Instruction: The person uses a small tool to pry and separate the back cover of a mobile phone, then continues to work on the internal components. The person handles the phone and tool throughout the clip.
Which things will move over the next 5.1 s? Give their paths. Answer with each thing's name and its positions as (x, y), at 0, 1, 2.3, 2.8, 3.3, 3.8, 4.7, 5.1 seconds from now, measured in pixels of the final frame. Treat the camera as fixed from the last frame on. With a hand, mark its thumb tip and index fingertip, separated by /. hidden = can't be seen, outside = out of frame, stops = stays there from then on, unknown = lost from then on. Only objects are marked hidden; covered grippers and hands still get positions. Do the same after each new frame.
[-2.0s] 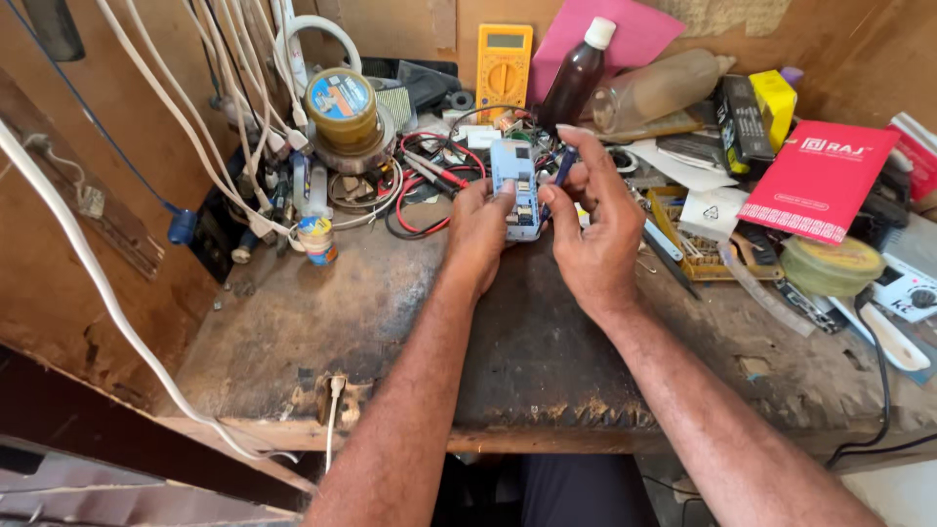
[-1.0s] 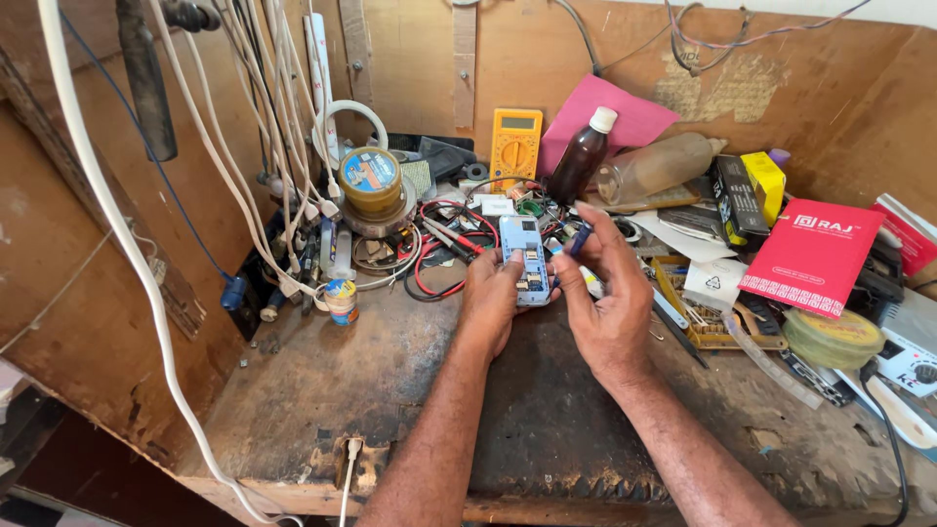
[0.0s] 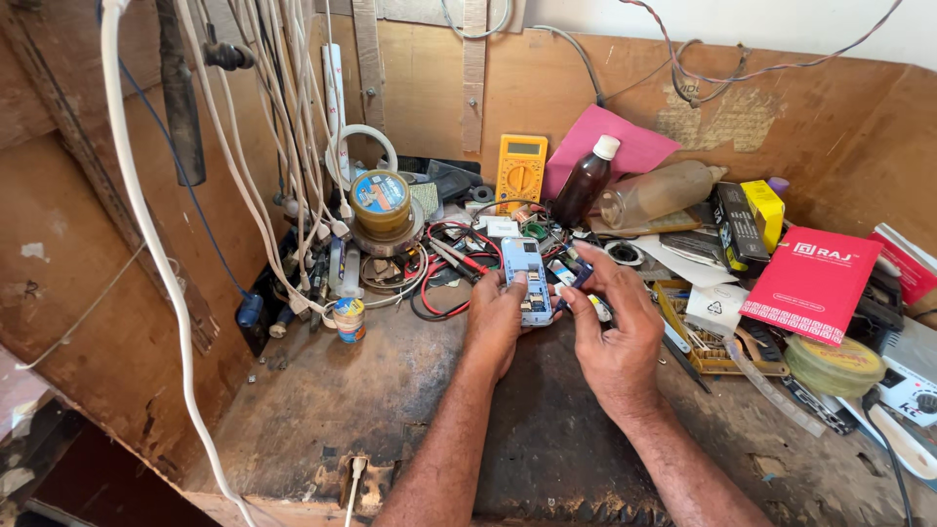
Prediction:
light blue mobile phone: (526, 281) (524, 277) (516, 271) (468, 278) (465, 282) (465, 282) (491, 285) (492, 286)
small blue screwdriver: (574, 287) (606, 276) (604, 276) (605, 295) (583, 315) (534, 297) (576, 319) (592, 311)
left hand: (520, 272)/(532, 272) (529, 289)/(511, 269) (528, 277)/(513, 259) (463, 264)/(455, 247) (459, 268)/(454, 256) (459, 268)/(454, 259) (491, 272)/(484, 262) (493, 271)/(488, 263)
right hand: (568, 290)/(585, 245) (604, 283)/(634, 232) (590, 287)/(624, 240) (583, 298)/(593, 298) (563, 330)/(582, 327) (520, 309)/(536, 294) (565, 332)/(583, 322) (572, 321)/(590, 313)

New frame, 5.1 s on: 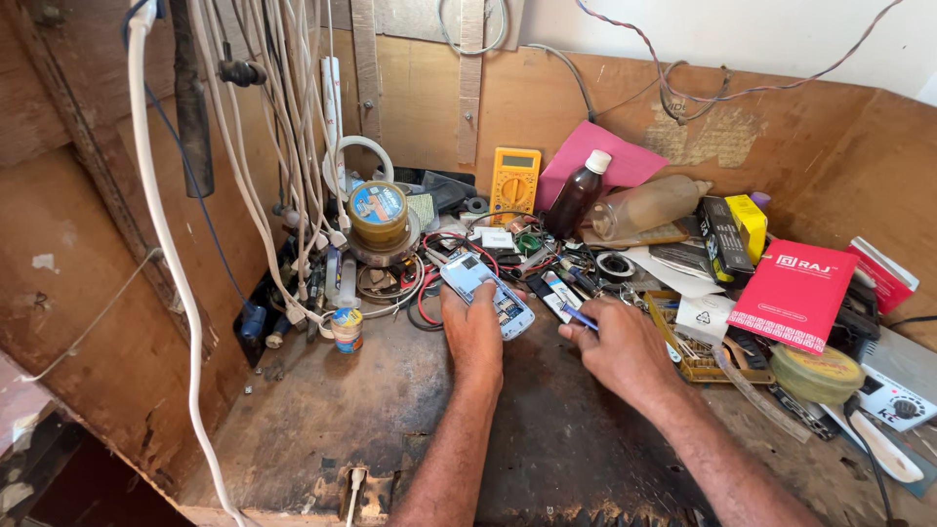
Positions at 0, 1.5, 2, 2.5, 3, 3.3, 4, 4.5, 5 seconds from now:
light blue mobile phone: (486, 296) (499, 298) (507, 298) (510, 304) (512, 310) stops
small blue screwdriver: (584, 321) (612, 289) (607, 273) (586, 265) (575, 267) (565, 272) (559, 276) (549, 277) (562, 275)
left hand: (487, 281)/(482, 273) (499, 286)/(491, 275) (512, 291)/(508, 270) (517, 304)/(510, 274) (518, 308)/(505, 276) (520, 309)/(508, 280) (521, 310)/(508, 279) (522, 310)/(509, 281) (524, 313)/(516, 278)
right hand: (565, 330)/(582, 322) (593, 298)/(604, 293) (585, 279)/(590, 271) (576, 260)/(584, 251) (562, 272)/(599, 230) (554, 273)/(586, 231) (548, 276)/(577, 237) (534, 284)/(560, 236) (551, 283)/(576, 233)

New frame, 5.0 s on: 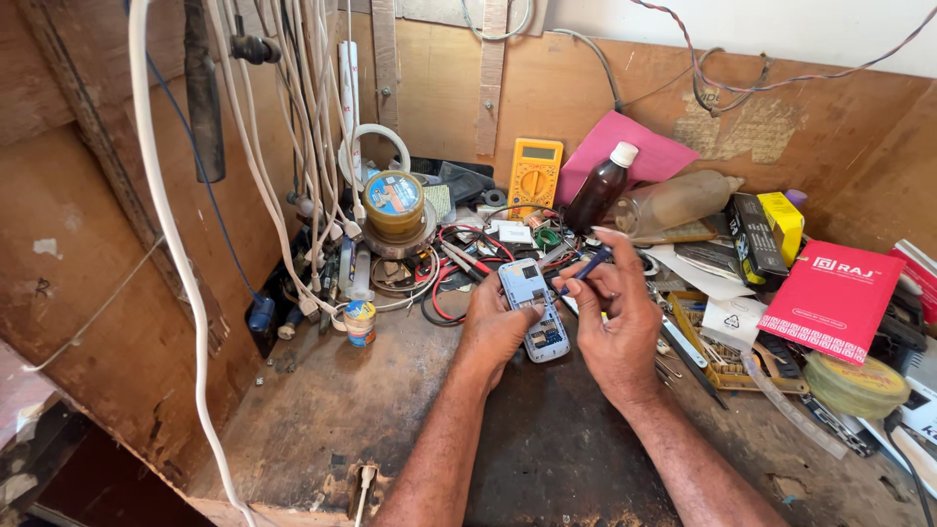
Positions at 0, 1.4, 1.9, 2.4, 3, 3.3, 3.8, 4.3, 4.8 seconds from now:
right hand: (570, 281)/(598, 230) (555, 288)/(590, 232) stops

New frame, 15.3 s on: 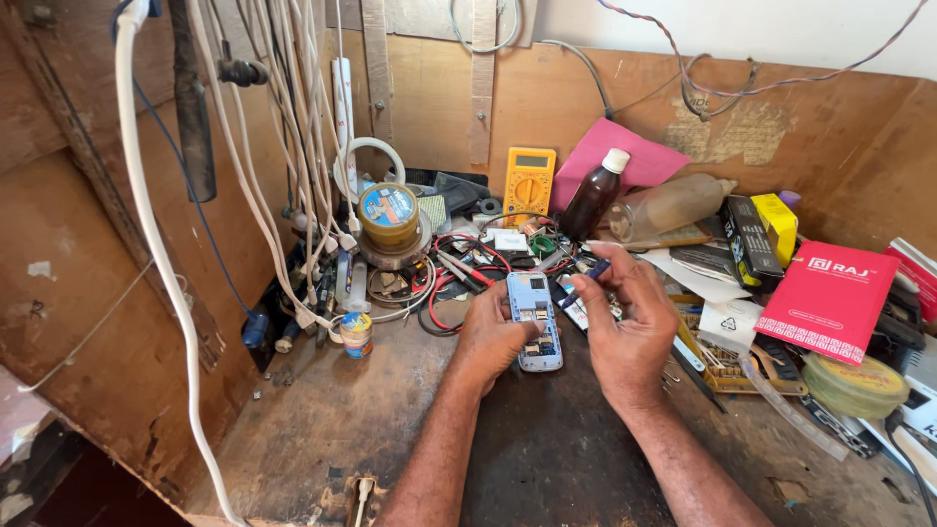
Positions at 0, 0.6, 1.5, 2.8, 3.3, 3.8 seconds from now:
light blue mobile phone: (534, 321) (535, 321) (526, 307) (522, 305) (529, 309) (537, 313)
small blue screwdriver: (583, 284) (586, 276) (596, 275) (582, 281) (601, 263) (563, 279)
left hand: (542, 326)/(541, 294) (542, 327)/(540, 292) (535, 314)/(530, 279) (531, 314)/(522, 275) (533, 327)/(532, 280) (538, 327)/(539, 280)
right hand: (575, 279)/(593, 245) (576, 283)/(605, 227) (578, 288)/(575, 279) (566, 298)/(559, 294) (590, 275)/(582, 264) (553, 288)/(595, 232)

